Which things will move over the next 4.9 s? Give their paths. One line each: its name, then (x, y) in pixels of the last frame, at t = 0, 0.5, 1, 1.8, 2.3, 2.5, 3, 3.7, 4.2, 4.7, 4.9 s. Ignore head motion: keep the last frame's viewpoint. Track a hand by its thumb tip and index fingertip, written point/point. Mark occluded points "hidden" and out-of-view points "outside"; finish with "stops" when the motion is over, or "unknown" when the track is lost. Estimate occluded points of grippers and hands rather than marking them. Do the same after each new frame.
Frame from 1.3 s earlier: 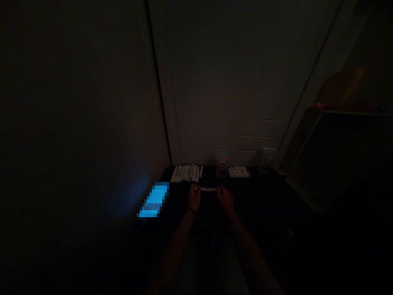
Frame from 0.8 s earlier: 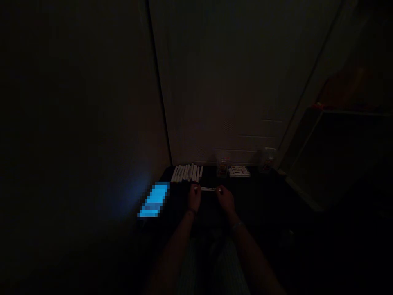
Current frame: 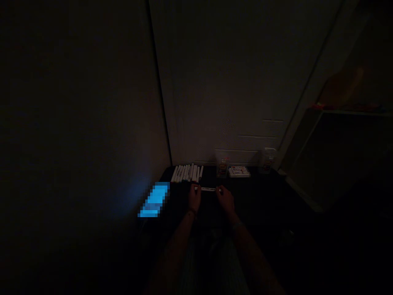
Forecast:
left hand: (201, 187)/(200, 188) (201, 187)/(200, 188) (200, 187)/(200, 188) (201, 187)/(200, 187) (201, 185)/(199, 183) (201, 185)/(200, 182) (214, 195)/(217, 189) (215, 194)/(217, 189) (193, 185)/(193, 185) stops
right hand: (218, 189)/(217, 190) (218, 189)/(217, 190) (218, 189)/(217, 190) (218, 189)/(217, 189) (217, 189)/(215, 187) (216, 190)/(214, 185) (214, 194)/(214, 183) (215, 193)/(214, 184) (215, 196)/(214, 191) (210, 195)/(211, 191) (211, 195)/(212, 192)

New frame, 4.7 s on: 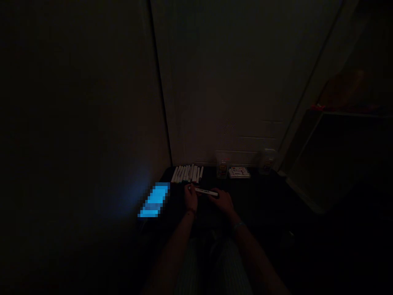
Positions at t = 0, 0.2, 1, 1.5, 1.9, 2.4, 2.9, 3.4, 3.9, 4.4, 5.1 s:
white marker pen: (206, 192) (206, 192) (209, 191) (210, 193) (211, 193) (211, 190) (212, 190) (212, 189) (211, 188) (212, 191) (214, 191)
left hand: (194, 185)/(194, 186) (194, 186)/(193, 185) (205, 193)/(209, 186) (209, 195)/(212, 187) (212, 195)/(213, 188) (212, 192)/(212, 188) (213, 192)/(213, 189) (213, 192)/(213, 189) (210, 191)/(210, 188) (212, 195)/(211, 193) (207, 189)/(207, 193)
right hand: (210, 196)/(211, 192) (211, 196)/(212, 193) (214, 191)/(212, 193) (216, 194)/(213, 191) (214, 193)/(212, 188) (211, 195)/(212, 192) (212, 195)/(211, 192) (211, 194)/(211, 193) (214, 192)/(213, 193) (224, 187)/(219, 188) (229, 185)/(224, 186)

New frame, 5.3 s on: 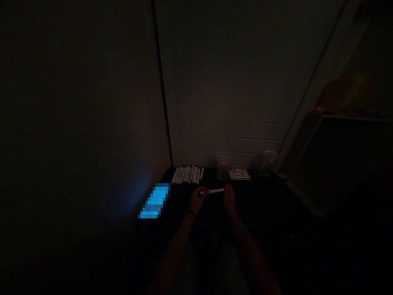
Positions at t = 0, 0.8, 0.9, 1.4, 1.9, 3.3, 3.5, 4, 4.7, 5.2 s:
white marker pen: (214, 191) (212, 189) (213, 190) (233, 157) (228, 160) (226, 166) stops
white marker pen: (201, 174) (201, 174) (201, 174) (201, 174) (201, 174) (207, 177) (210, 179) (208, 188) stops
left hand: (208, 191)/(208, 191) (203, 188)/(203, 187) (202, 187)/(203, 187) (199, 187)/(204, 190) (200, 188)/(205, 191) (197, 188)/(204, 193) (199, 188)/(204, 192) (201, 187)/(198, 184) (199, 187)/(200, 186) (200, 187)/(201, 188)
right hand: (228, 187)/(224, 188) (225, 188)/(221, 188) (226, 188)/(222, 189) (247, 156)/(245, 154) (230, 154)/(232, 153) (208, 182)/(208, 181) (211, 185)/(210, 182) (221, 189)/(216, 189) (223, 188)/(220, 189) (223, 186)/(219, 191)

